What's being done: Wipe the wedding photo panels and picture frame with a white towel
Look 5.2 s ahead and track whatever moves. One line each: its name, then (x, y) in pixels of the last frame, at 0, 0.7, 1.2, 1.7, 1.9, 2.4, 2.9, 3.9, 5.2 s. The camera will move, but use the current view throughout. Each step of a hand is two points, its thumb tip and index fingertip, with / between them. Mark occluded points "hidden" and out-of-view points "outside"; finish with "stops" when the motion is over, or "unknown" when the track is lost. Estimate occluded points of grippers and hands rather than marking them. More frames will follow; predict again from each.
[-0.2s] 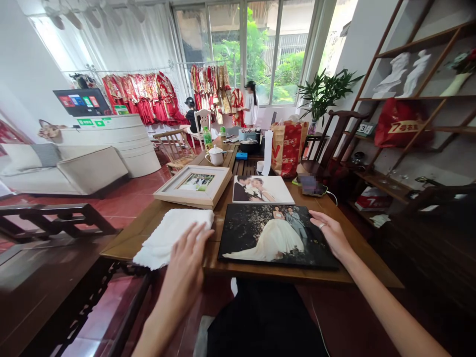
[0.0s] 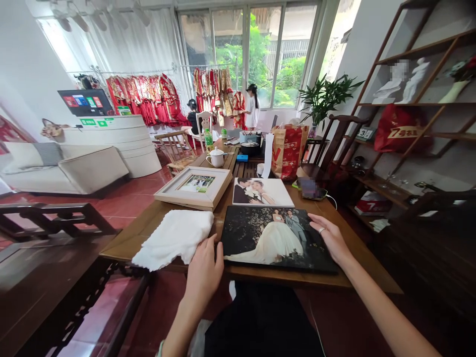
white towel: (173, 238) (173, 238) (173, 238) (173, 238) (173, 238) (173, 238) (173, 238) (173, 238) (243, 217)
dark wedding photo panel with white back and stand: (275, 236) (276, 234) (277, 232) (323, 188) (303, 206) (276, 231) stops
left hand: (221, 245)/(222, 236) (233, 235)/(227, 230) (239, 233)/(228, 225) (256, 229)/(250, 221) (253, 225)/(248, 219) (240, 224)/(225, 215) (244, 240)/(229, 221) (239, 266)/(226, 216) (247, 232)/(262, 214)
right hand: (309, 221)/(307, 213) (305, 220)/(303, 209) (270, 253)/(248, 230) (343, 196)/(351, 183) (338, 204)/(343, 194) (324, 239)/(323, 231) (308, 252)/(315, 234) (303, 265)/(310, 241) (294, 222)/(290, 214)

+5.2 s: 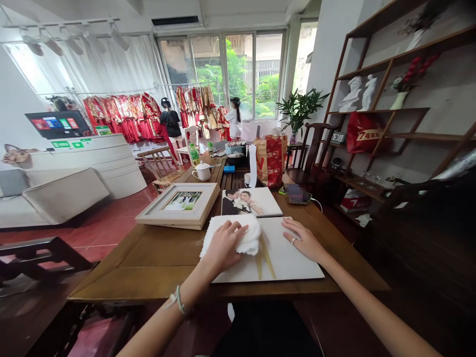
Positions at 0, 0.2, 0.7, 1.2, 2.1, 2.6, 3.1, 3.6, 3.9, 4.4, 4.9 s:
white towel: (231, 236) (231, 231) (230, 268) (231, 237) (231, 259) (230, 238) (236, 271) (254, 234) (269, 278) (263, 236) (286, 274)
left hand: (237, 251)/(251, 229) (237, 247)/(248, 224) (232, 297)/(252, 252) (239, 252)/(246, 227) (243, 279)/(252, 244) (243, 250)/(246, 229) (245, 305)/(258, 260) (270, 246)/(272, 224) (291, 315)/(290, 263) (285, 249)/(278, 225) (320, 308)/(303, 257)

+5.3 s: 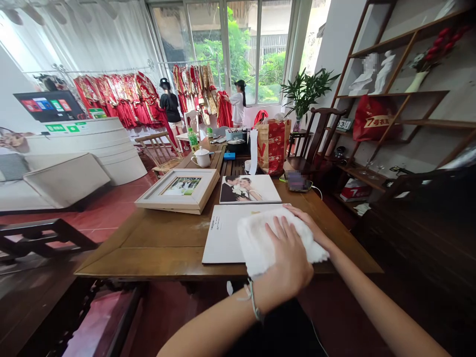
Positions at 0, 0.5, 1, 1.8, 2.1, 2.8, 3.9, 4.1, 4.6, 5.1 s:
white towel: (280, 241) (270, 237) (244, 216) (231, 225) (228, 227) (230, 220) (235, 245) (242, 227) (254, 253) (255, 221)
left hand: (306, 256)/(291, 221) (289, 259)/(287, 226) (258, 220)/(263, 212) (245, 242)/(249, 218) (236, 237)/(242, 226) (243, 225)/(245, 212) (248, 256)/(252, 235) (259, 233)/(258, 213) (276, 276)/(276, 238) (275, 233)/(273, 212)

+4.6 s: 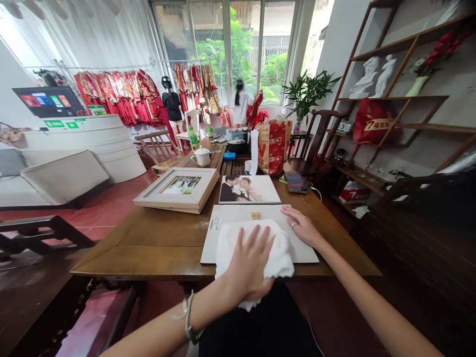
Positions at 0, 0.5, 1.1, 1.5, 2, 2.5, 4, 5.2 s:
white towel: (254, 254) (254, 222) (264, 221) (286, 266) (264, 228) (274, 271) (236, 262) (228, 224)
left hand: (276, 278)/(276, 239) (275, 234)/(273, 213) (284, 234)/(281, 211) (314, 301)/(303, 246) (289, 235)/(278, 210) (302, 304)/(302, 257) (250, 292)/(262, 249) (238, 230)/(245, 214)

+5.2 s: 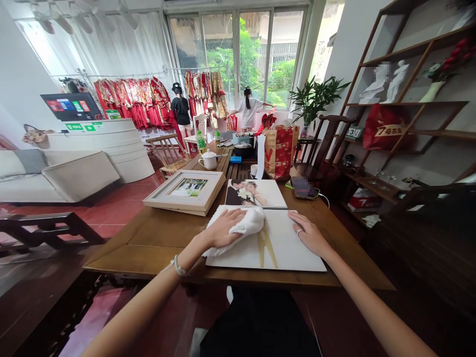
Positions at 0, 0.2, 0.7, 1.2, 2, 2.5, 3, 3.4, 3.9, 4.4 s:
white towel: (234, 227) (234, 224) (236, 252) (233, 230) (237, 229) (245, 234) (262, 261) (259, 224) (280, 268) (295, 274)
left hand: (244, 233)/(251, 218) (244, 227)/(250, 213) (241, 272)/(253, 246) (246, 241)/(251, 225) (251, 238)/(252, 217) (260, 246)/(261, 219) (281, 295)/(289, 249) (277, 230)/(277, 213) (306, 304)/(306, 256) (323, 311)/(312, 253)

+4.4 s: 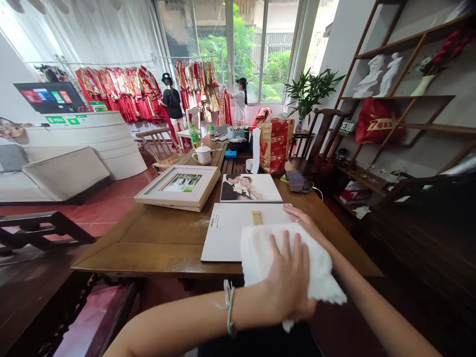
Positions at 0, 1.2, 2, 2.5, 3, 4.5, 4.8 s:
white towel: (289, 266) (251, 218) (247, 219) (222, 235) (224, 220) (226, 231) (234, 243)
left hand: (316, 300)/(306, 245) (267, 226)/(268, 209) (265, 225)/(265, 211) (237, 247)/(241, 225) (234, 234)/(240, 213) (237, 245)/(243, 224) (253, 264)/(256, 227)

